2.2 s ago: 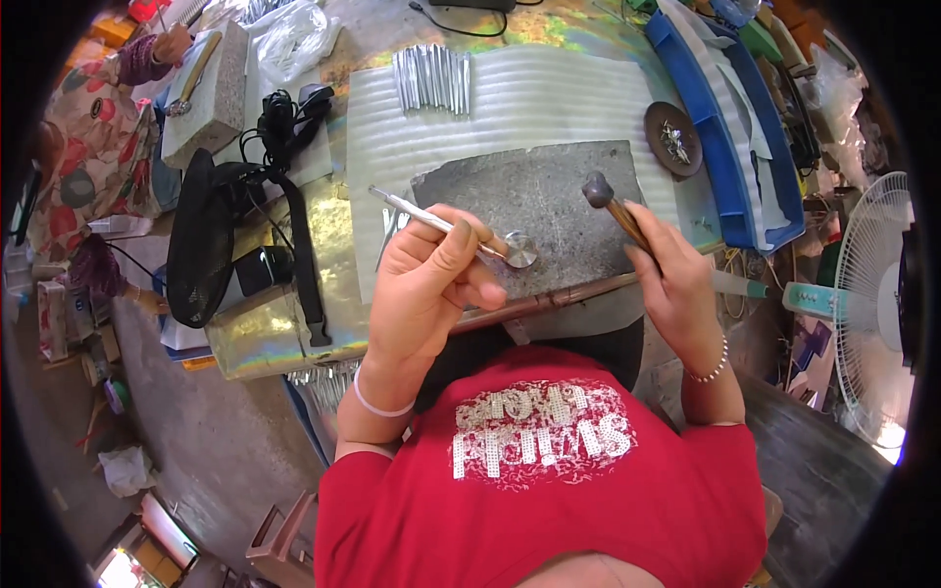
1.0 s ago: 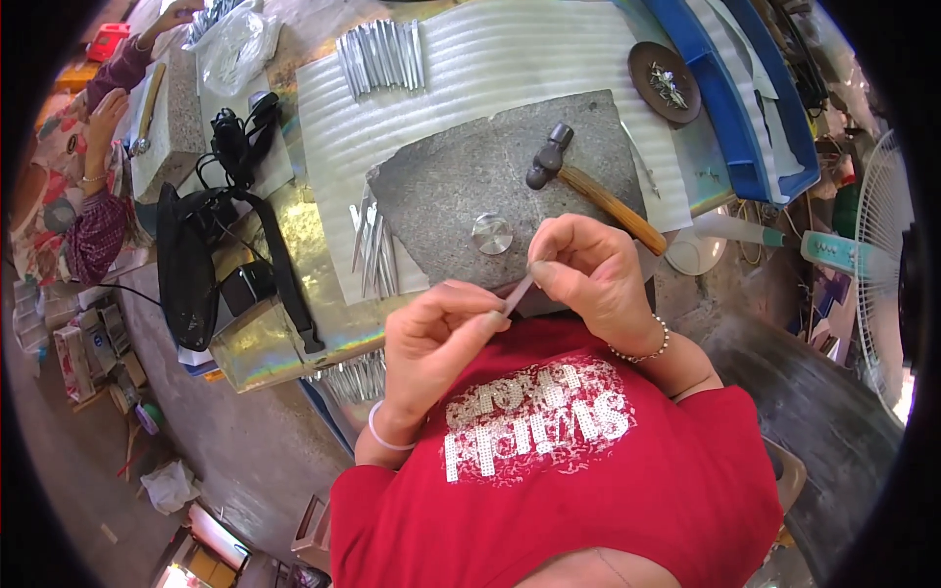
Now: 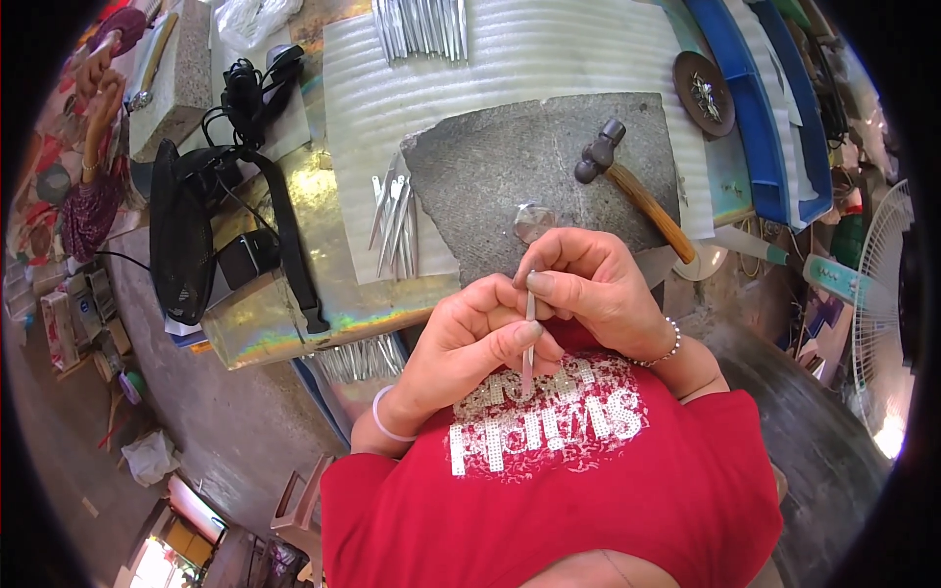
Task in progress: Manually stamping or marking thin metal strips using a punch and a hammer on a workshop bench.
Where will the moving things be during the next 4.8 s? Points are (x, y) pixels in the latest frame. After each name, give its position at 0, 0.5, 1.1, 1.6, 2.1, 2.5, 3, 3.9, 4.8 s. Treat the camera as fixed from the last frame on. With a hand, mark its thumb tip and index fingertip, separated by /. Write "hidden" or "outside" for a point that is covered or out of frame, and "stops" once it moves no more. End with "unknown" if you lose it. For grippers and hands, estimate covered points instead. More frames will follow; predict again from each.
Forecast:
thin tapered metal strip: (529, 335) (550, 367) (560, 377) (536, 357) (505, 352) (502, 349) (500, 351) (528, 362) (549, 340)
left hand: (529, 325)/(538, 312) (554, 371)/(550, 352) (564, 371)/(564, 356) (545, 364)/(545, 342) (514, 346)/(516, 333) (511, 349)/(510, 333) (502, 336)/(515, 329) (524, 352)/(552, 289) (543, 327)/(562, 274)
right hand: (538, 279)/(527, 282) (558, 322)/(542, 317) (565, 329)/(550, 319) (544, 313)/(527, 305) (516, 301)/(500, 298) (507, 309)/(493, 293) (508, 300)/(492, 292) (564, 309)/(543, 298) (567, 301)/(559, 297)

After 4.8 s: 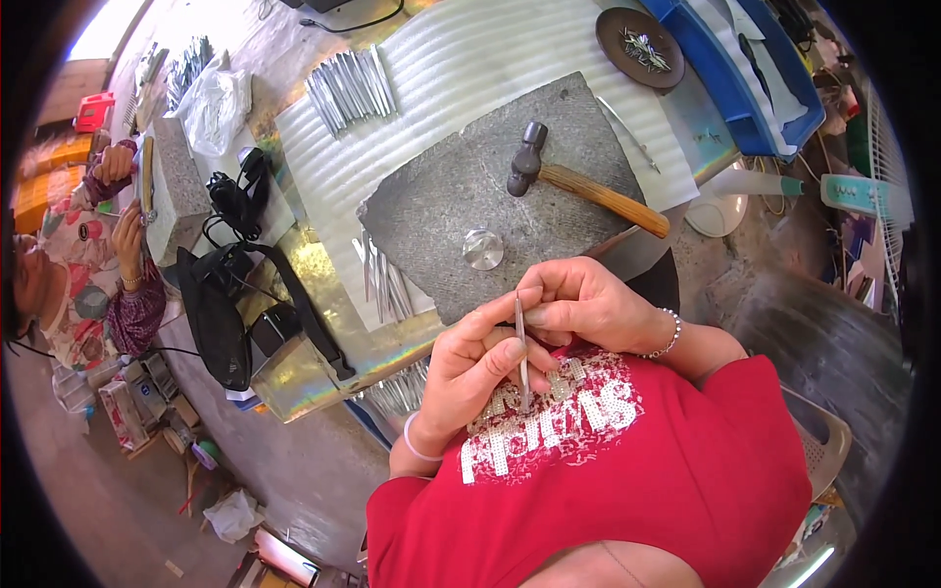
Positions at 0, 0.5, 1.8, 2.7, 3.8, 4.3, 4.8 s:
thin tapered metal strip: (522, 353) (527, 354) (541, 331) (536, 321) (543, 349) stops
metal strip with small studs: (628, 135) (628, 135) (628, 135) (686, 287) (553, 337) (551, 347) (553, 349)
left hand: (513, 342)/(524, 288) (526, 347)/(531, 298) (515, 355)/(516, 324) (531, 307)/(541, 269) (547, 350)/(538, 344) (551, 338)/(538, 324) (547, 320)/(536, 312)
right hand: (532, 313)/(523, 311) (535, 318)/(521, 316) (604, 322)/(598, 311) (691, 250)/(681, 241) (550, 346)/(558, 336) (537, 286)/(552, 298) (536, 267)/(551, 282)

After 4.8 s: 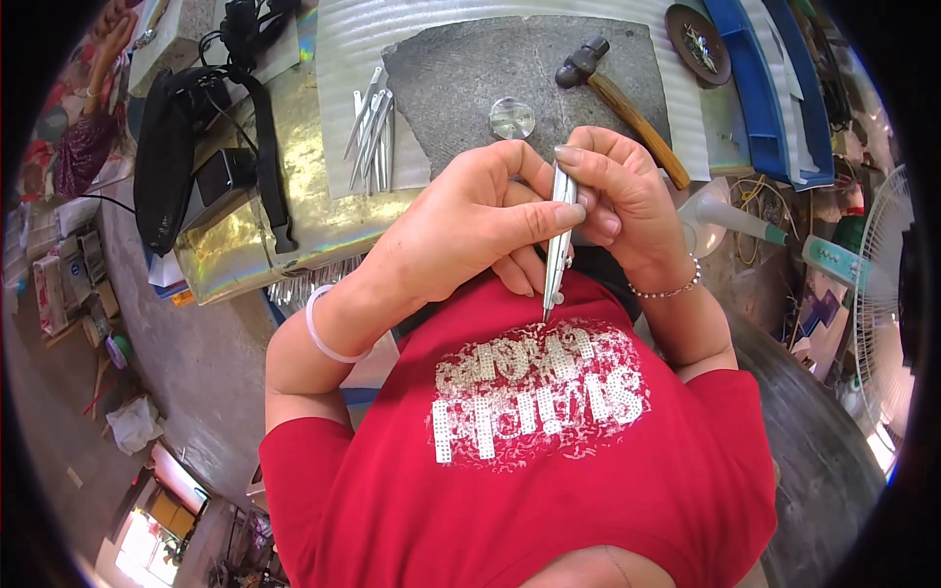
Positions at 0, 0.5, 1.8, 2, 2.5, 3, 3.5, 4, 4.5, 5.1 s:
thin tapered metal strip: (557, 240) (571, 244) (612, 247) (610, 247) (581, 244) (555, 234) (561, 245) (581, 255) (593, 250) (593, 252)
metal strip with small studs: (566, 243) (578, 247) (618, 251) (616, 251) (586, 247) (561, 237) (568, 247) (586, 257) (595, 252) (594, 255)
left hand: (575, 201)/(555, 198) (588, 205)/(569, 207) (630, 215)/(615, 221) (624, 212)/(612, 217) (595, 215)/(582, 218) unknown
right hand: (570, 149)/(581, 171) (597, 153)/(600, 175) (648, 179)/(645, 202) (647, 178)/(643, 202) (629, 174)/(619, 191) (605, 158)/(596, 181) (592, 158)/(592, 183) (604, 168)/(603, 193) unknown

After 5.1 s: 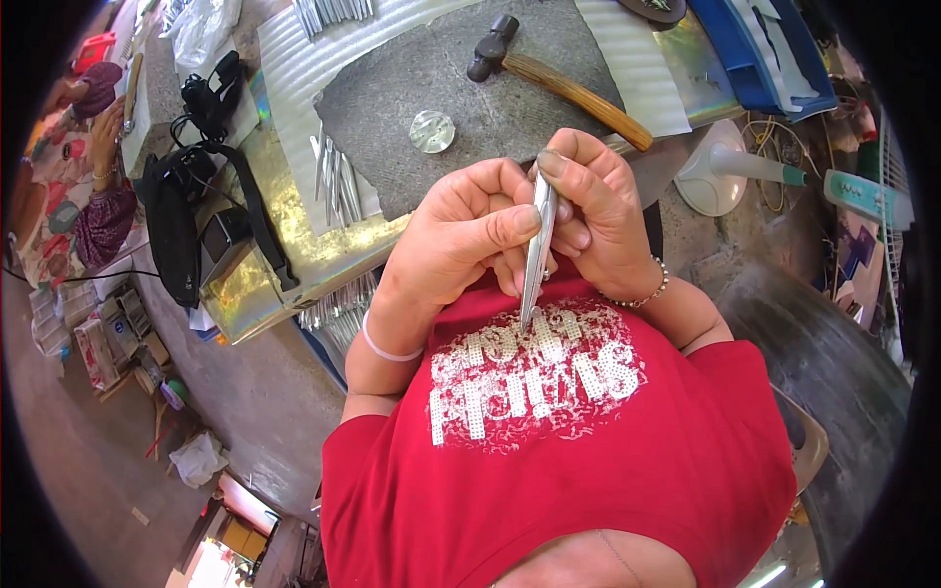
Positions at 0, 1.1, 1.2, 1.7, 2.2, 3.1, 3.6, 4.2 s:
thin tapered metal strip: (535, 247) (542, 229) (543, 233) (479, 167) (450, 139) (366, 130) (384, 132) (432, 157)
metal strip with small studs: (544, 248) (550, 233) (550, 237) (643, 74) (631, 57) stops
left hand: (531, 203)/(528, 207) (545, 192)/(540, 196) (552, 198)/(542, 198) (465, 158)/(457, 136) (465, 166)/(415, 158) (373, 139)/(380, 143) (387, 142)/(413, 144) (436, 175)/(464, 165)
right hand: (552, 156)/(556, 178) (567, 143)/(566, 163) (570, 139)/(570, 163) (619, 15)/(628, 13) (484, 82)/(457, 93) (350, 85)/(352, 99) (359, 89)/(375, 100) (407, 108)/(416, 122)

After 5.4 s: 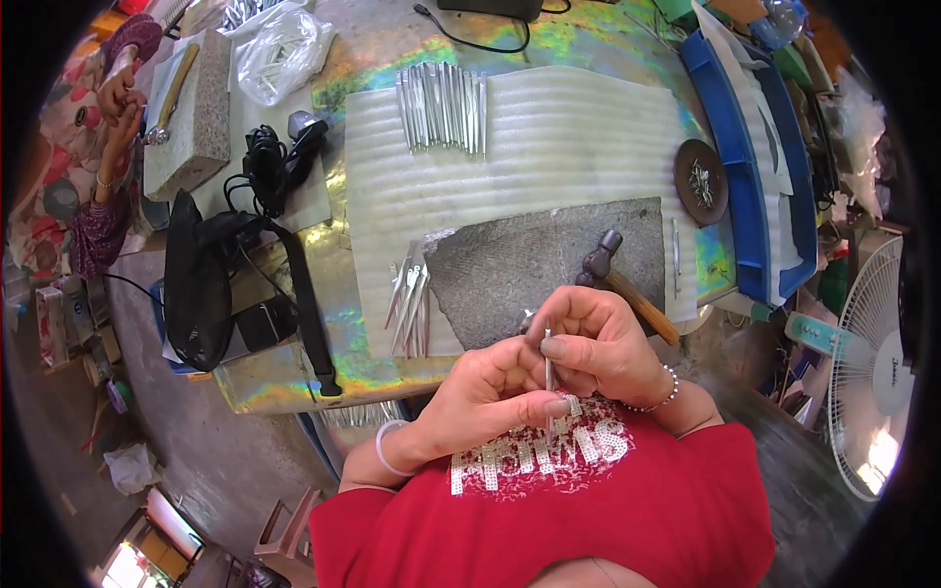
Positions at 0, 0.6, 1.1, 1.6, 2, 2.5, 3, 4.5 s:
thin tapered metal strip: (548, 379) (533, 387) (527, 382) (533, 383) (528, 386) (532, 396) (527, 405) (526, 403)
left hand: (555, 400)/(546, 387) (545, 404)/(547, 379) (539, 403)/(542, 373) (545, 401)/(521, 392) (540, 406)/(527, 394) (539, 420)/(533, 352) (534, 429)/(538, 340) (530, 424)/(535, 360)
right hand: (548, 343)/(535, 334) (532, 344)/(519, 348) (527, 337)/(513, 346) (531, 344)/(520, 340) (531, 343)/(519, 342) (546, 334)/(528, 310) (558, 343)/(545, 318) (576, 360)/(567, 340)

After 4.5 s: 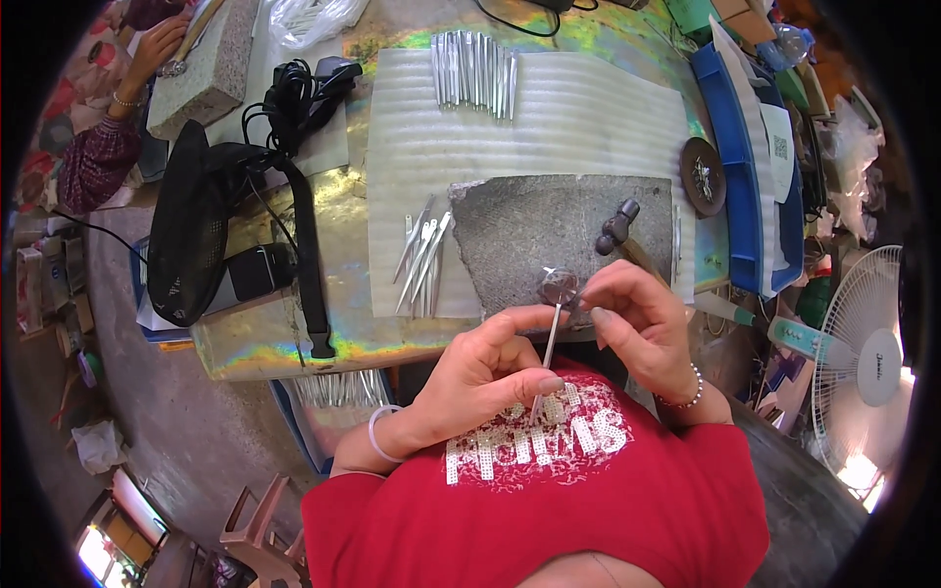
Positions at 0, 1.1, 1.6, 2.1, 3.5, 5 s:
thin tapered metal strip: (547, 360) (549, 376) (545, 379) (546, 379) (541, 370) (518, 86)
left hand: (551, 382)/(556, 316) (556, 397)/(552, 377) (555, 394)/(553, 376) (559, 404)/(546, 382) (547, 390)/(551, 375) (368, 316)/(378, 310)
right hand: (601, 314)/(593, 292) (568, 330)/(554, 330) (560, 332)/(549, 331) (560, 339)/(546, 336) (568, 327)/(556, 306) (513, 59)/(515, 60)

